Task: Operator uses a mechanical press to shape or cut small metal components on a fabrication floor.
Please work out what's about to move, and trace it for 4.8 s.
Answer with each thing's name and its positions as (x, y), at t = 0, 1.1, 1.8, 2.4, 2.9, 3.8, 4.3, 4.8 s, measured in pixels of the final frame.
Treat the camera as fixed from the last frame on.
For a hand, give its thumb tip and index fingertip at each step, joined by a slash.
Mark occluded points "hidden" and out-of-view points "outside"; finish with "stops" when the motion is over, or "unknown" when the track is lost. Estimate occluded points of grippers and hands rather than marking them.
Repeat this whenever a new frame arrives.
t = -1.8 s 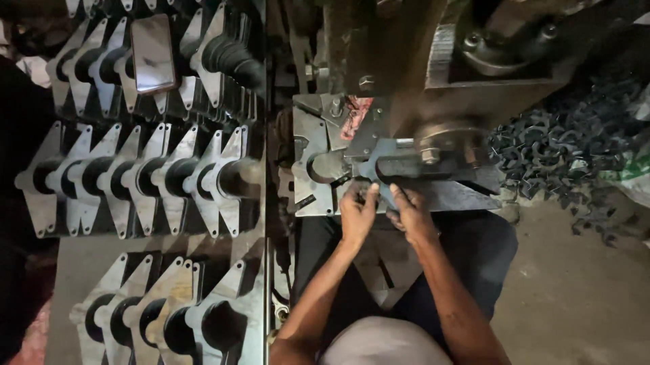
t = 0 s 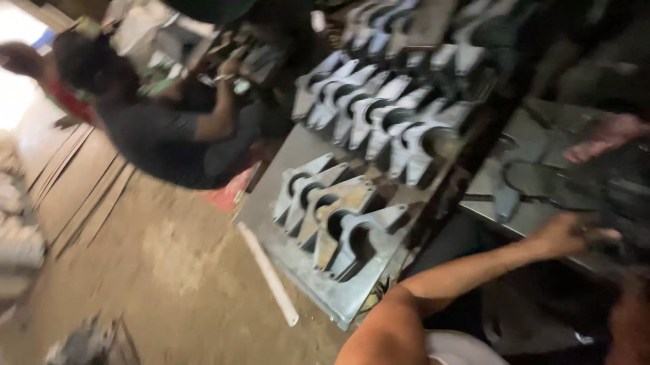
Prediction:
flat steel bracket with curved notch: (603, 223) (600, 235) outside (621, 215) (604, 219) (608, 218) (588, 235) hidden
flat steel bracket with curved notch: (508, 170) (508, 170) (508, 170) (508, 170) (508, 170) (508, 170) (467, 182) (486, 179)
left hand: (609, 243)/(610, 234) (561, 244)/(560, 241) (563, 255)/(590, 248) (578, 224)/(573, 198) (567, 216)/(561, 203) (565, 215)/(562, 205) (466, 165)/(447, 162) (491, 167)/(478, 170)
right hand: (621, 287)/(620, 286) (570, 254)/(586, 238) (640, 251)/outside (626, 258)/outside (644, 255)/outside (635, 250)/outside (622, 258)/(644, 252) (598, 277)/(587, 283)

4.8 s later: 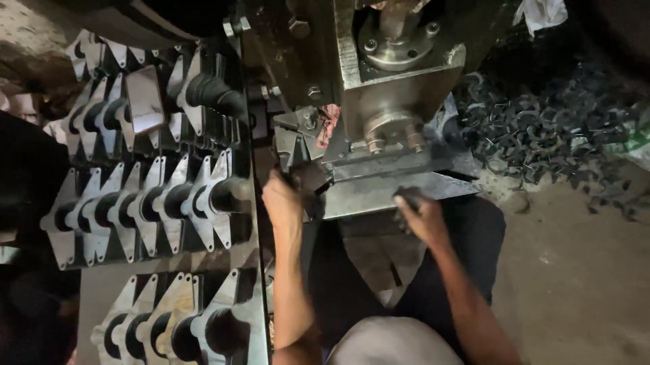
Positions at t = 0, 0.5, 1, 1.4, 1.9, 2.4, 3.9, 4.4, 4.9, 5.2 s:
flat steel bracket with curved notch: (296, 185) (354, 184) (352, 171) (349, 169) (375, 170) (363, 180) (382, 169) (403, 179) (421, 175) (429, 182)
left hand: (291, 174)/(285, 181) (348, 185)/(350, 196) (353, 190)/(353, 193) (355, 192)/(355, 194) (367, 188)/(367, 173) (355, 177)/(358, 178) (376, 198)/(372, 197) (402, 208)/(396, 204) (410, 191)/(422, 178) (420, 194)/(410, 191)
right hand: (403, 196)/(404, 201) (374, 201)/(371, 207) (375, 189)/(372, 193) (374, 184)/(370, 192) (403, 175)/(393, 186) (401, 197)/(392, 198) (382, 198)/(375, 183) (409, 193)/(418, 164) (430, 187)/(447, 162) (429, 183)/(451, 165)

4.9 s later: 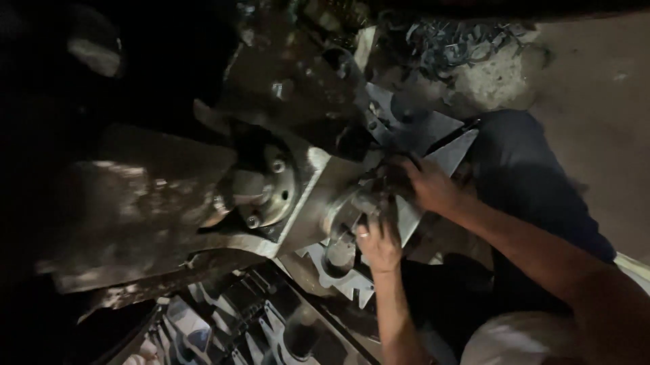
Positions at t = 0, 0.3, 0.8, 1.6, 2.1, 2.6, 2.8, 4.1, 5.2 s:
flat steel bracket with curved notch: (384, 188) (393, 193) (352, 195) (346, 195) (341, 195) (353, 194) hidden hidden hidden
flat steel bracket with curved notch: (325, 274) (325, 274) (325, 274) (325, 274) (325, 274) (325, 274) (306, 257) (351, 213) (345, 195)
left hand: (385, 215)/(382, 199) (392, 216)/(380, 225) (357, 224)/(337, 219) (344, 220)/(334, 220) (343, 222)/(333, 222) (335, 242)/(319, 242) (301, 262)/(282, 275) (341, 233)/(349, 235) (354, 229)/(349, 229)
right hand: (402, 184)/(395, 157) (395, 190)/(398, 160) (386, 195)/(378, 178) (372, 181)/(372, 172) (373, 182)/(375, 173) (374, 184)/(376, 170) (386, 170)/(386, 161) (369, 220)/(375, 225) (366, 190)/(370, 195)

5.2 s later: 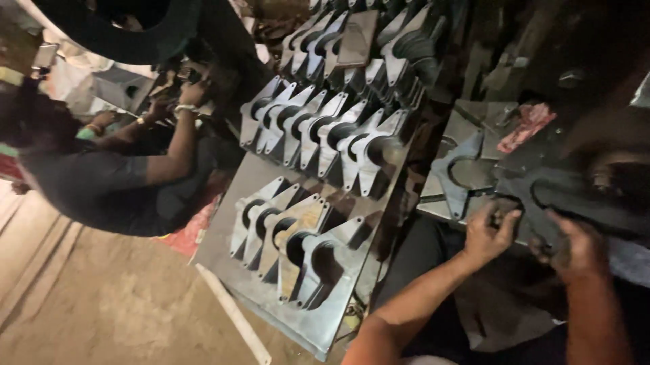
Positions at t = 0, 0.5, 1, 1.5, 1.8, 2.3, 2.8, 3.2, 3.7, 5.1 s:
flat steel bracket with curved notch: (528, 193) (558, 203) (533, 214) (556, 202) (561, 202) (552, 198) (607, 199) (572, 183) (564, 184) outside
flat steel bracket with curved notch: (444, 169) (444, 169) (444, 169) (444, 169) (444, 169) (444, 169) (444, 169) (444, 169) (444, 169) (475, 183)
left hand: (516, 211)/(510, 206) (533, 204)/(537, 193) (511, 202)/(505, 209) (520, 208)/(515, 209) (518, 209)/(515, 209) (514, 206)/(511, 207) (557, 213)/(587, 203) (536, 194)/(528, 169) (527, 190)/(525, 182) (474, 169)/(458, 166)
right hand: (555, 213)/(541, 219) (590, 225)/(581, 237) (552, 236)/(547, 231) (534, 232)/(542, 216) (547, 231)/(553, 218) (535, 228)/(539, 211) (592, 215)/(627, 200) (581, 222)/(607, 204) (604, 212)/(606, 203) (632, 241)/(616, 253)

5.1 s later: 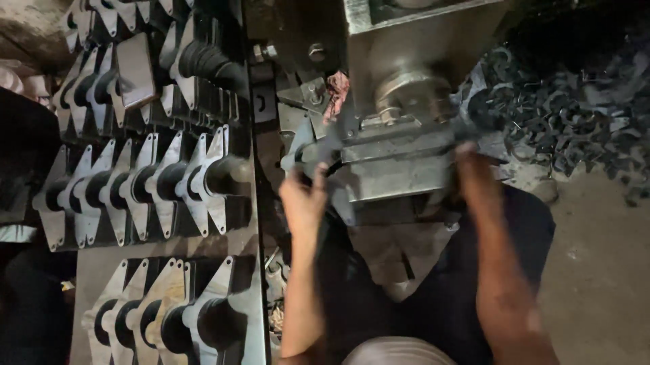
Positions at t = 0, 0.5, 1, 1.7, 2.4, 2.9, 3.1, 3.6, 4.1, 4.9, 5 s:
flat steel bracket with curved notch: (330, 174) (365, 161) (365, 155) (387, 152) (400, 154) (406, 149) (405, 148) (414, 142) (407, 132) (393, 134) (392, 132)
left hand: (322, 162)/(310, 164) (362, 161)/(359, 171) (370, 176)/(366, 177) (373, 166)/(371, 146) (375, 170)/(376, 166) (380, 175)/(381, 172) (380, 175)/(380, 171) (384, 174)/(380, 171) (390, 152)/(386, 142) (365, 155)/(360, 151) (364, 154)/(360, 151)
right hand: (466, 152)/(464, 164) (387, 175)/(387, 186) (389, 172)/(389, 184) (418, 159)/(412, 173) (401, 171)/(393, 163) (399, 176)/(393, 162) (397, 175)/(393, 162) (404, 159)/(429, 119) (429, 150)/(441, 130) (423, 145)/(429, 135) (424, 145)/(428, 136)

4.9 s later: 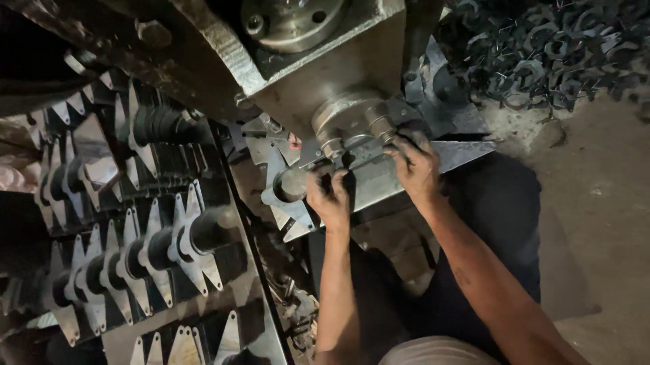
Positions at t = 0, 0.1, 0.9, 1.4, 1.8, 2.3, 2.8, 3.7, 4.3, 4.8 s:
flat steel bracket with curved notch: (357, 144) (356, 142) (360, 148) (469, 105) hidden hidden hidden hidden hidden hidden
flat steel bracket with curved notch: (272, 194) (272, 194) (272, 194) (276, 192) (308, 192) (335, 173) (334, 175) (362, 166) (358, 176) (358, 168)
left hand: (337, 171)/(330, 169) (336, 170)/(329, 169) (331, 173)/(321, 168) (265, 186)/(250, 201) (302, 189)/(296, 195) (332, 182)/(337, 187) (337, 187)/(339, 189) (342, 180)/(333, 165) (341, 181)/(337, 176) (337, 184)/(337, 177)
right hand: (391, 147)/(393, 136) (391, 146)/(393, 136) (383, 147)/(393, 127) (458, 110)/(446, 115) (369, 185)/(375, 201) (360, 187)/(365, 195) (361, 185)/(363, 198) (402, 155)/(412, 174) (376, 191)/(371, 181) (367, 202)/(360, 191)

